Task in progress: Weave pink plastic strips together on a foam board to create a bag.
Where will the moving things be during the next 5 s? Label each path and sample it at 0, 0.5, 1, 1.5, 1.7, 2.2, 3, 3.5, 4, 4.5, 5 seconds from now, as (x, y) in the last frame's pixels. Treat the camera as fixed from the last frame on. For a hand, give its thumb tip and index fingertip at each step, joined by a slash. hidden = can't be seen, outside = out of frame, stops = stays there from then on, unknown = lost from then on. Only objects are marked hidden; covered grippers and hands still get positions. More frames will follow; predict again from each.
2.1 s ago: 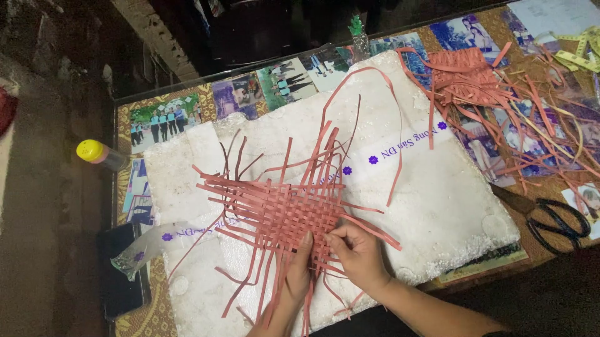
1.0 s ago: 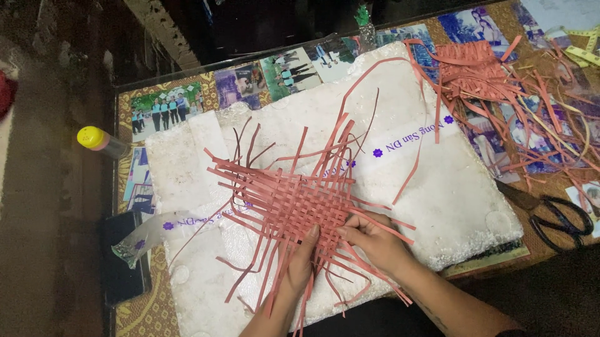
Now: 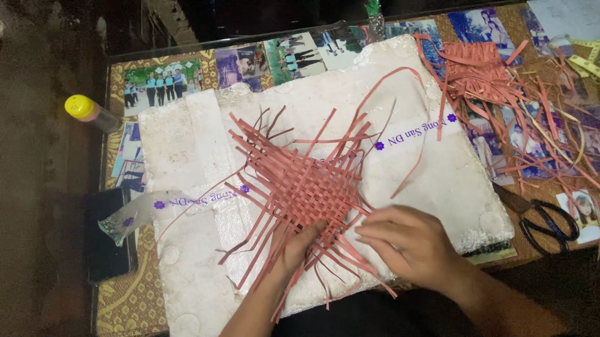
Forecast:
pink woven strip panel with long loose ends: (307, 190) (304, 190) (301, 191) (307, 193) (306, 192) (310, 197) (307, 198) (303, 199) (308, 198) (311, 198) (314, 200)
left hand: (315, 226)/(326, 219) (325, 232)/(322, 219) (330, 230)/(329, 217) (315, 226)/(325, 220) (321, 226)/(325, 215) (330, 229)/(329, 216) (326, 234)/(331, 223) (326, 236)/(328, 221) (331, 234)/(333, 218) stops
right hand: (366, 237)/(359, 232) (326, 223)/(319, 219) (324, 216)/(324, 215) (349, 237)/(344, 231) (344, 234)/(346, 234) (342, 226)/(353, 237) (333, 228)/(330, 229) (331, 219)/(321, 227) (335, 229)/(325, 225) (337, 226)/(324, 215) (329, 231)/(328, 217)

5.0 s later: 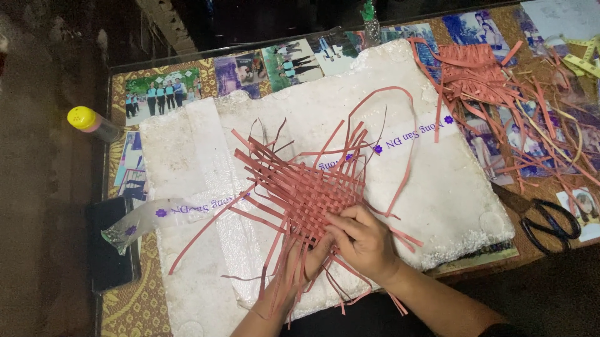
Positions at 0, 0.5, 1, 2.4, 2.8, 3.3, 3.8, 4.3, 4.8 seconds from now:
left hand: (333, 230)/(331, 212) (333, 232)/(335, 222) (332, 230)/(333, 220) (321, 226)/(328, 216) (323, 225)/(327, 213) (324, 224)/(332, 216) (323, 230)/(327, 216) (322, 228)/(327, 216) (323, 221)/(327, 214)
right hand: (328, 227)/(326, 213) (338, 230)/(335, 228) (334, 232)/(332, 234) (328, 227)/(328, 236) (336, 226)/(340, 236) (336, 227)/(340, 235) (334, 227)/(342, 237) (331, 222)/(338, 233) (336, 222)/(337, 226)

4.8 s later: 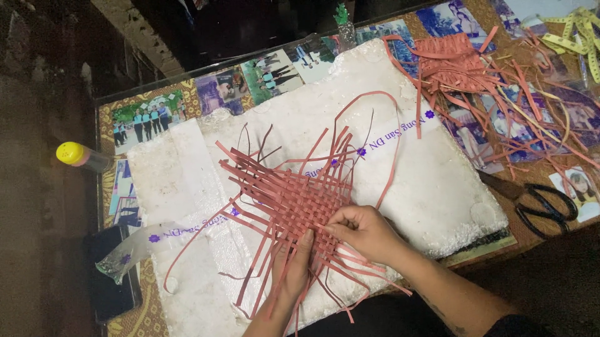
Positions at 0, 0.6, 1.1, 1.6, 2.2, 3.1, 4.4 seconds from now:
pink woven strip panel with long loose ends: (301, 203) (299, 206) (297, 210) (297, 206) (297, 209) (287, 199) (285, 201)
left hand: (310, 229)/(315, 221) (306, 231)/(313, 222) (307, 237)/(321, 232) (307, 233)/(328, 231) (308, 235)/(324, 231) (306, 233)/(309, 221) (304, 235)/(307, 216)
right hand: (326, 228)/(328, 232) (322, 234)/(329, 243) (322, 231)/(331, 243) (325, 237)/(325, 237) (324, 233)/(330, 241) (311, 217)/(297, 212) (302, 226)/(293, 221)

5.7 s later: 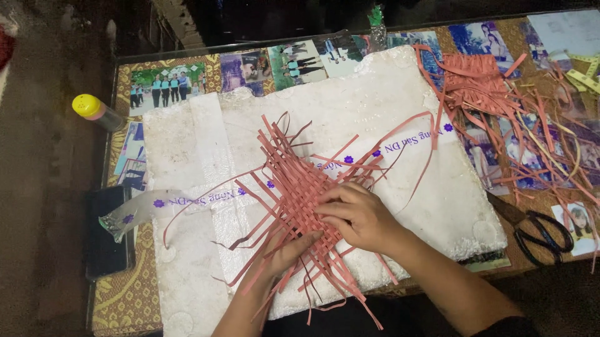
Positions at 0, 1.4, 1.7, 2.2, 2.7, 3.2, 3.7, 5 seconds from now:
left hand: (320, 230)/(323, 212) (313, 223)/(331, 218) (315, 219)/(314, 202) (316, 218)/(319, 204) (318, 220)/(322, 211) (323, 222)/(326, 211) (314, 219)/(316, 203) (312, 220)/(318, 204)
right hand: (323, 217)/(316, 211) (348, 233)/(347, 229) (345, 231)/(338, 226) (330, 225)/(337, 236) (335, 223)/(344, 233) (334, 226)/(337, 231) (335, 230)/(337, 228) (326, 223)/(315, 212)

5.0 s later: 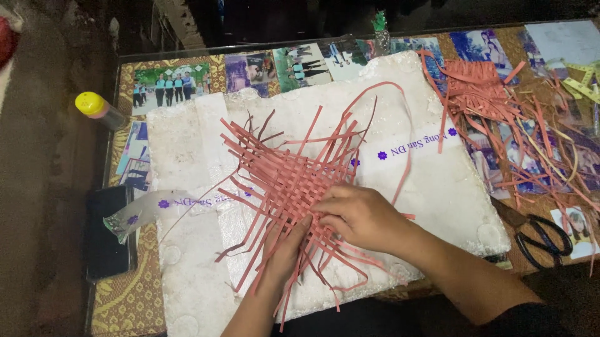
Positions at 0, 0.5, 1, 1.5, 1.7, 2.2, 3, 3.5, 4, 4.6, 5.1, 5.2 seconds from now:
left hand: (309, 216)/(315, 201) (307, 237)/(315, 229) (319, 232)/(312, 207) (322, 240)/(318, 212) (326, 239)/(323, 218) (325, 241)/(326, 237) (325, 230)/(324, 210) (328, 234)/(329, 214) (318, 231)/(322, 230) (325, 233)/(325, 217) (330, 233)/(327, 215) (324, 227)/(330, 224)
right hand: (323, 219)/(311, 209) (321, 223)/(311, 220) (324, 217)/(319, 224) (312, 223)/(307, 224) (316, 217)/(312, 226) (318, 214)/(317, 207) (322, 222)/(309, 215) (333, 227)/(323, 232) (324, 234)/(320, 235) (326, 225)/(331, 236) (332, 230)/(326, 228) (330, 226)/(325, 226)

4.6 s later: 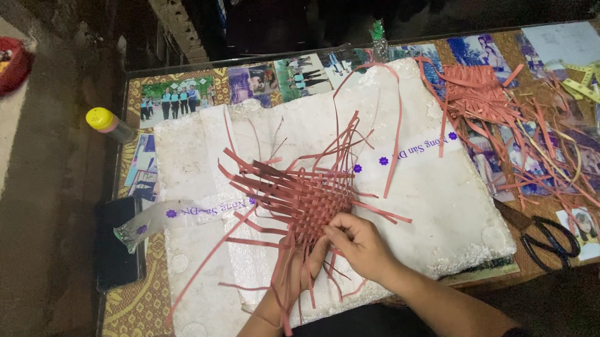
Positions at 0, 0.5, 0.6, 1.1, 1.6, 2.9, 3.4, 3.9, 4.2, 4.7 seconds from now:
left hand: (328, 237)/(328, 221) (333, 237)/(330, 219) (326, 231)/(333, 228) (306, 219)/(318, 206) (311, 226)/(315, 211) (312, 228)/(320, 213) (308, 223)/(321, 215) stops
right hand: (328, 229)/(334, 240) (335, 234)/(329, 232) (333, 230)/(328, 230) (322, 224)/(327, 232) (327, 224)/(335, 236) (325, 229)/(335, 239) (325, 231)/(328, 232) stops

